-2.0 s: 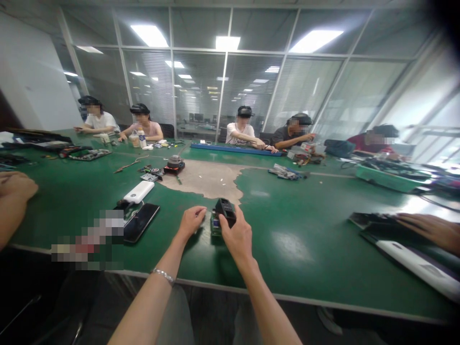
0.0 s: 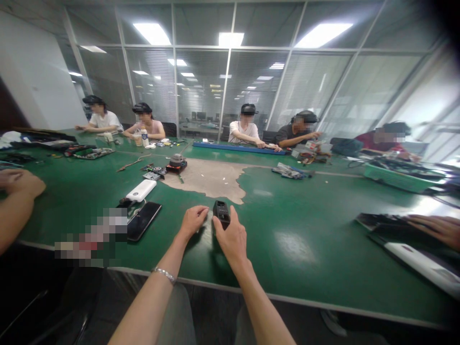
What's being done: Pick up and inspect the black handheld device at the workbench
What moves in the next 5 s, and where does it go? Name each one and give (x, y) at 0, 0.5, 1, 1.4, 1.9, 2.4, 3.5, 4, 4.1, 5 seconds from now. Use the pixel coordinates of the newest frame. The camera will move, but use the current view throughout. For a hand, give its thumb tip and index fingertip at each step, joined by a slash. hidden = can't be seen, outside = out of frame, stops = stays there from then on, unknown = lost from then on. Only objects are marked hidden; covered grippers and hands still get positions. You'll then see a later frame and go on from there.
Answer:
black handheld device casing: (221, 214) (242, 220) (239, 222) (239, 223) (240, 222) (220, 214) (217, 220) (216, 217) (217, 215) (237, 219)
right hand: (219, 217)/(233, 206) (239, 224)/(253, 213) (236, 227)/(250, 216) (236, 229)/(250, 217) (237, 228)/(250, 217) (220, 216)/(233, 204) (214, 226)/(227, 212) (213, 222)/(228, 210) (214, 220)/(229, 208) (236, 226)/(250, 214)

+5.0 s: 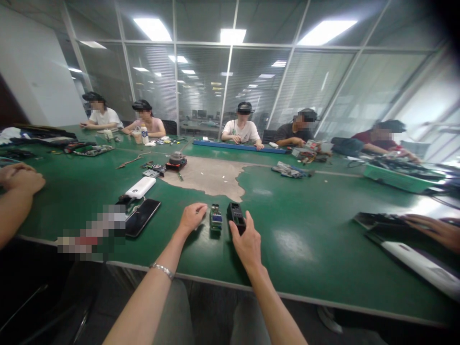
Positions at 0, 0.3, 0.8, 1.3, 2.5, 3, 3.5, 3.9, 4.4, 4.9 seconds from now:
black handheld device casing: (236, 217) (235, 218) (234, 218) (233, 218) (216, 213) (215, 215) (214, 215) (225, 202) (237, 215) (236, 218)
left hand: (206, 207)/(209, 207) (206, 207)/(209, 207) (204, 204)/(208, 208) (199, 203)/(206, 204) stops
right hand: (234, 223)/(249, 211) (232, 223)/(246, 212) (230, 228)/(242, 214) (230, 227)/(241, 217) (212, 219)/(221, 210) (208, 218)/(222, 206) (211, 219)/(219, 210) (223, 205)/(232, 196) (235, 218)/(247, 209) (233, 222)/(247, 211)

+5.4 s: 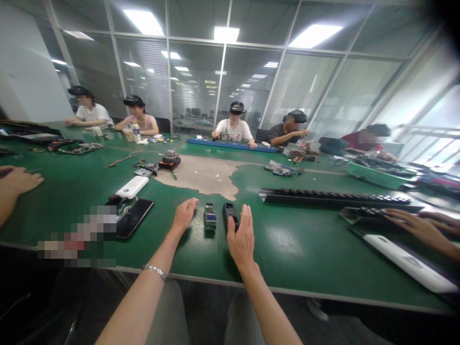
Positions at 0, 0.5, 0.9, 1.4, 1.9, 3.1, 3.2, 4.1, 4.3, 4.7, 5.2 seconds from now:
black handheld device casing: (230, 217) (230, 217) (230, 216) (216, 207) (209, 211) (206, 213) (208, 213) (206, 213) (206, 213) (208, 207) (234, 212)

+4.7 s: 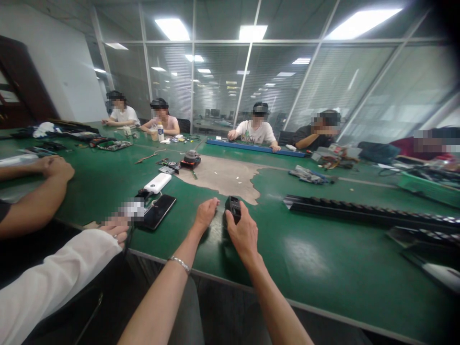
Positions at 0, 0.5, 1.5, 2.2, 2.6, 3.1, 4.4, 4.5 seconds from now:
black handheld device casing: (233, 209) (260, 218) (258, 223) (238, 209) (230, 210) (227, 215) (235, 208) (245, 203)
right hand: (231, 212)/(242, 201) (257, 222)/(269, 211) (254, 226)/(270, 215) (238, 212)/(249, 199) (228, 212)/(236, 202) (224, 222)/(233, 210) (234, 209)/(245, 201) (245, 207)/(255, 198)

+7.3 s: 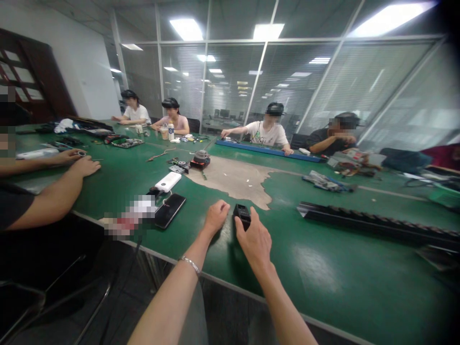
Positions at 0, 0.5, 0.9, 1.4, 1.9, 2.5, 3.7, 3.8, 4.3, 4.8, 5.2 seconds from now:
black handheld device casing: (242, 217) (242, 220) (243, 221) (253, 215) (270, 228) (266, 230) (245, 218) (244, 220) (242, 224) (242, 222) (252, 211)
right hand: (241, 219)/(253, 209) (247, 224)/(257, 212) (245, 224)/(260, 214) (255, 218)/(264, 206) (269, 232)/(281, 220) (262, 235)/(277, 223) (243, 222)/(255, 208) (242, 225)/(253, 211) (240, 232)/(250, 217) (238, 226)/(248, 214) (252, 215)/(261, 204)

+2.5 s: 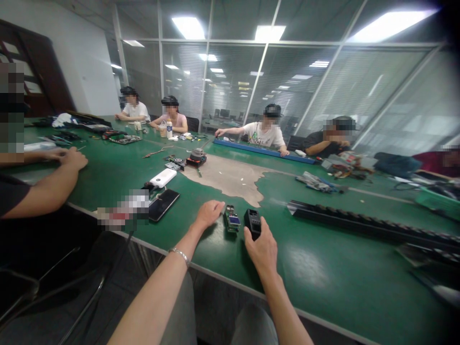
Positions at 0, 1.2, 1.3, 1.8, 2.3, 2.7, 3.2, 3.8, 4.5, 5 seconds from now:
black handheld device casing: (252, 223) (233, 212) (232, 213) (230, 218) (230, 215) (239, 205) (250, 221) (250, 222) (238, 209) (231, 215)
right hand: (248, 228)/(263, 217) (231, 215)/(243, 203) (230, 218)/(241, 205) (227, 225)/(238, 212) (226, 219)/(237, 208) (238, 208)/(248, 198) (248, 225)/(259, 216) (247, 230)/(259, 219) (237, 216)/(249, 204) (228, 222)/(240, 210)

